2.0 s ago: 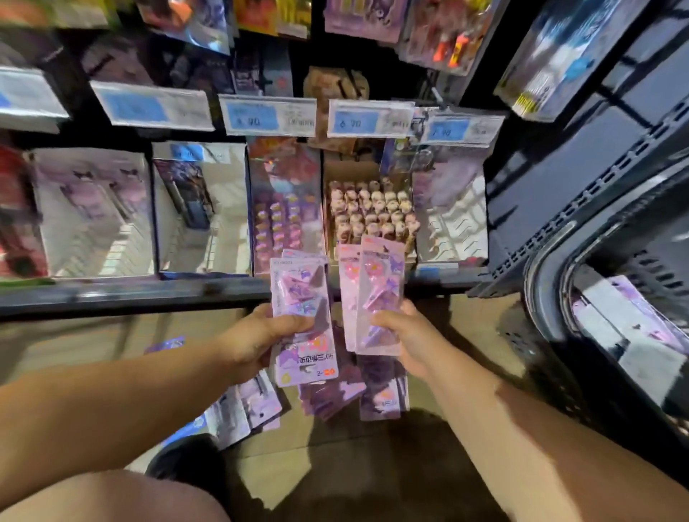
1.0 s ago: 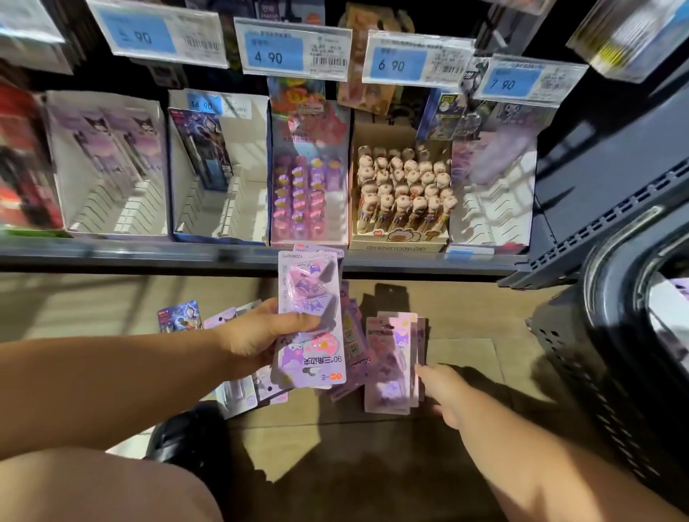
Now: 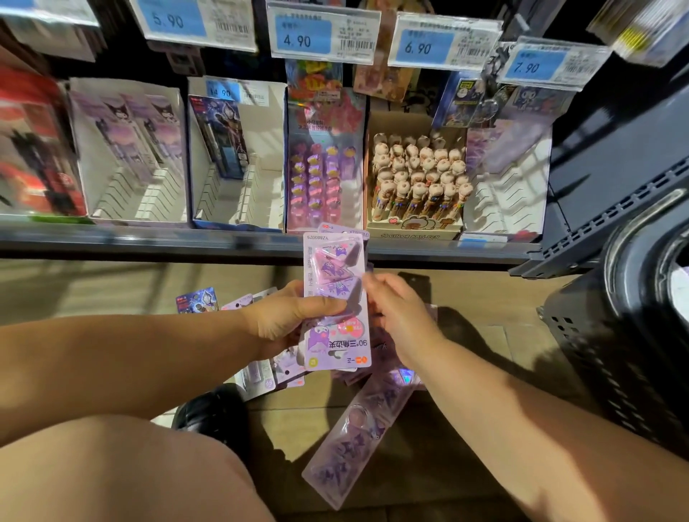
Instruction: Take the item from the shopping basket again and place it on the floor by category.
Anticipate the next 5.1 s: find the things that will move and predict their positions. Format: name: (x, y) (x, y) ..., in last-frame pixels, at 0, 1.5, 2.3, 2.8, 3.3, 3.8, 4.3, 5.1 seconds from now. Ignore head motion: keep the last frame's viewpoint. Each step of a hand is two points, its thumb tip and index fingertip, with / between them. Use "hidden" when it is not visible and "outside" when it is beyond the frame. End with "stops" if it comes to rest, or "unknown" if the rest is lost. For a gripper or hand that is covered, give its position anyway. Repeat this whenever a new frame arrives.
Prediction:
purple triangle clip pack: (336, 301) (407, 352) hidden hidden hidden hidden hidden hidden
purple mechanical pencil pack: hidden (321, 315) (324, 292) (301, 275) (273, 279) (269, 294) (254, 337) (236, 367)
purple mechanical pencil pack: hidden hidden hidden (254, 309) (214, 299) (114, 302) (141, 307) (222, 281)
pink eraser set packs: hidden hidden (285, 273) (234, 268) (172, 303) (64, 317) (98, 319) (177, 301)
left hand: (347, 312)/(350, 295) (330, 311)/(330, 308) (310, 278)/(311, 294) (279, 279)/(282, 279) (227, 309)/(228, 306) (122, 318)/(118, 314) (155, 322)/(153, 320) (209, 300)/(203, 292)
right hand: (355, 273)/(356, 288) (419, 348)/(426, 339) (345, 291)/(340, 298) (325, 272)/(315, 275) (292, 271)/(286, 270) (293, 292)/(282, 286) (272, 310)/(274, 294) (228, 307)/(248, 295)

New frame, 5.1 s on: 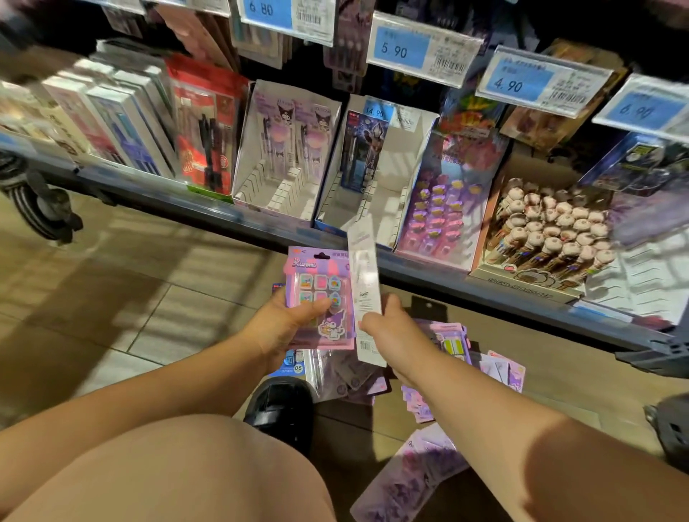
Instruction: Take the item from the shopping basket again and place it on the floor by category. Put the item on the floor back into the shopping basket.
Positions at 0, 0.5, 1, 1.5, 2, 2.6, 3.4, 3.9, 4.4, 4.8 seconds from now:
purple mechanical pencil pack: (366, 291) (344, 293) (340, 299) (372, 323) (398, 322) (398, 322) (398, 322) hidden hidden hidden
pink eraser set packs: (320, 298) (308, 292) (307, 305) (294, 313) (355, 327) (444, 356) (434, 375) stops
black shopping basket: (673, 430) (673, 430) (673, 430) (673, 430) (673, 430) (673, 430) (673, 430) hidden outside outside
left hand: (330, 301)/(326, 292) (334, 288)/(341, 288) (322, 309)/(323, 296) (295, 311)/(295, 302) (351, 335)/(355, 328) (432, 381)/(422, 366) (635, 286)/(597, 276) outside outside outside
right hand: (351, 314)/(363, 306) (335, 304)/(359, 310) (345, 321)/(368, 302) (382, 347)/(378, 323) (377, 331)/(383, 327) (465, 370)/(471, 359) outside outside outside outside

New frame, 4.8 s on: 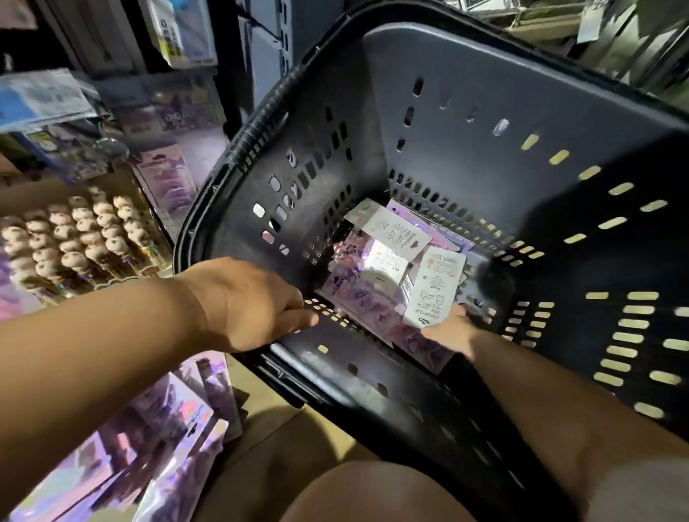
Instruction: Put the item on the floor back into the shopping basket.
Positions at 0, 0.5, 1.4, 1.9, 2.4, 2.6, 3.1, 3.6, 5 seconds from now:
pink triangle clip pack: hidden hidden hidden hidden (341, 245) (295, 211) (284, 212) (283, 216) (305, 243)
purple triangle clip pack: (435, 287) (440, 282) (410, 337) (423, 338) (393, 249) (350, 226) (343, 222) (346, 218) (335, 164)
left hand: (324, 314)/(303, 317) (319, 314)/(298, 315) (321, 317)/(296, 318) (323, 318)/(298, 321) (332, 309)/(303, 292) (340, 220)/(291, 230) (322, 227)/(286, 223) (300, 206)/(280, 225) (299, 213)/(306, 226)
right hand: (413, 333)/(430, 320) (453, 300)/(456, 294) (409, 345)/(434, 333) (436, 349)/(437, 343) (386, 277)/(365, 256) (339, 256)/(324, 227) (352, 208)/(343, 190) (352, 202)/(346, 194) (383, 175)/(372, 153)

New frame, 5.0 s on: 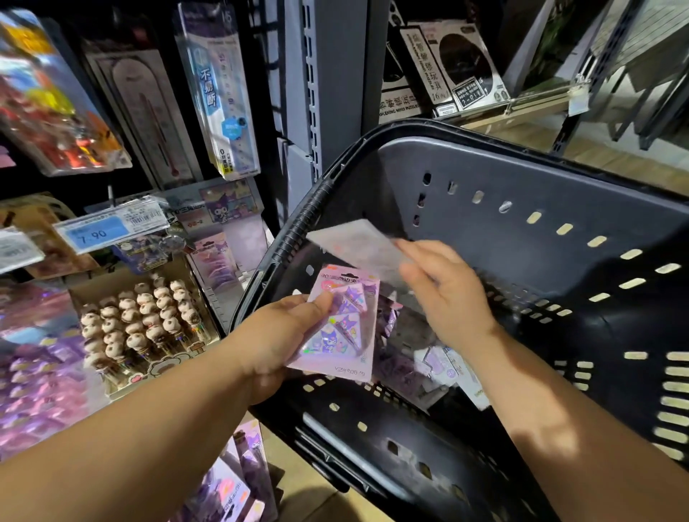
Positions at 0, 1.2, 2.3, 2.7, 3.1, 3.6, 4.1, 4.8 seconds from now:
purple triangle clip pack: (361, 251) (333, 322) (325, 315) (328, 319) (326, 321) (324, 317) (334, 308) (274, 268)
pink triangle clip pack: hidden hidden hidden hidden hidden (390, 361) (411, 247) (318, 237)
purple mechanical pencil pack: hidden hidden hidden hidden (391, 376) (399, 346) (450, 262) (366, 233)
left hand: (333, 298)/(339, 307) (368, 347)/(367, 322) (362, 339)/(356, 318) (368, 341)/(362, 322) (362, 333)/(364, 318) (354, 329)/(357, 314) (368, 327)/(336, 296) (276, 261)/(268, 257)
right hand: (404, 260)/(392, 241) (417, 292)/(409, 294) (415, 361)/(415, 377) (422, 374)/(423, 370) (417, 364)/(420, 370) (409, 369)/(418, 367) (441, 296)/(421, 280) (365, 278)/(346, 257)

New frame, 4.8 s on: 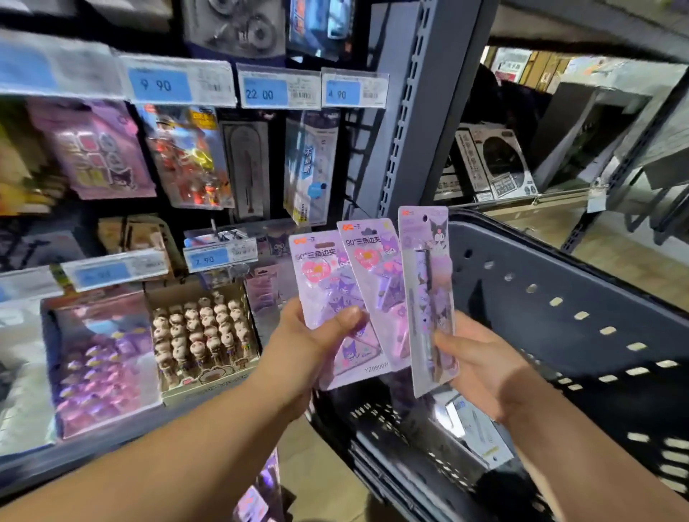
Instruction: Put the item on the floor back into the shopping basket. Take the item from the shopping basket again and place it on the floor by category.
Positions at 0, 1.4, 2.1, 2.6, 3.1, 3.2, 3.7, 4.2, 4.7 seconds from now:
pink triangle clip pack: hidden hidden (219, 473) (219, 497) stops
purple triangle clip pack: (335, 308) (197, 433) (246, 465) (224, 468) (329, 478) stops
pink triangle clip pack: (379, 291) (226, 435) outside outside (290, 485) stops
purple mechanical pencil pack: (428, 299) (183, 442) (236, 479) (221, 476) (79, 495) (46, 515) outside outside outside
left hand: (369, 311)/(350, 304) (194, 445)/(193, 447) (228, 511)/(213, 498) (224, 497)/(229, 487) (108, 508)/(111, 507) outside outside outside (267, 387)/(260, 371)
right hand: (427, 334)/(407, 313) (218, 451)/(218, 434) (249, 500)/(249, 488) (242, 488)/(243, 483) (113, 505)/(125, 500) outside outside outside (257, 312)/(256, 324)

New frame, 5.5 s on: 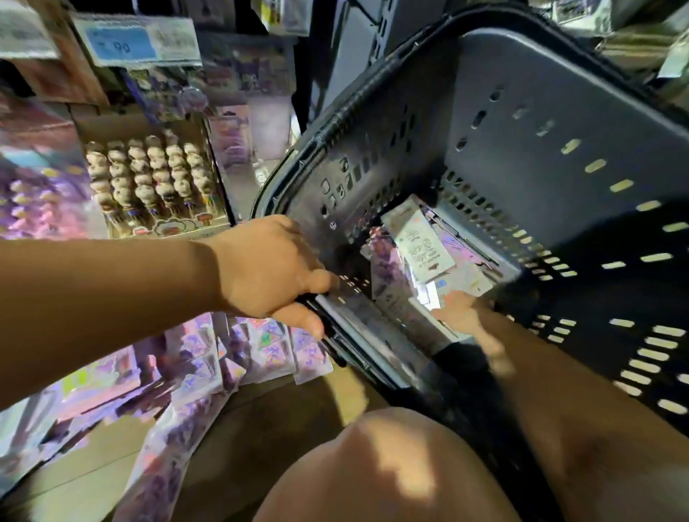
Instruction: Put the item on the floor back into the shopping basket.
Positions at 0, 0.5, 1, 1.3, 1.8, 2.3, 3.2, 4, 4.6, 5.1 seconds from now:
black shopping basket: (416, 258) (483, 266) (501, 270) (498, 269) (499, 265) (497, 267) (502, 261) (497, 270) (500, 259) (500, 259)
white-backed binder clip pack: (418, 241) (418, 241) (418, 241) (418, 241) (416, 282) (417, 287) (448, 282) (403, 296) (410, 258) (388, 245)
white-backed stationery pack: hidden hidden hidden hidden (440, 261) (440, 261) (462, 315) (422, 266) (421, 199) (414, 183)
right hand: (444, 311)/(448, 313) (443, 329)/(436, 325) (450, 330)/(465, 324) (434, 331)/(470, 311) (426, 313)/(449, 305) (420, 306)/(432, 301) (460, 296)/(461, 289) (413, 313)/(411, 306) (427, 276)/(425, 252) (403, 260)/(421, 230)

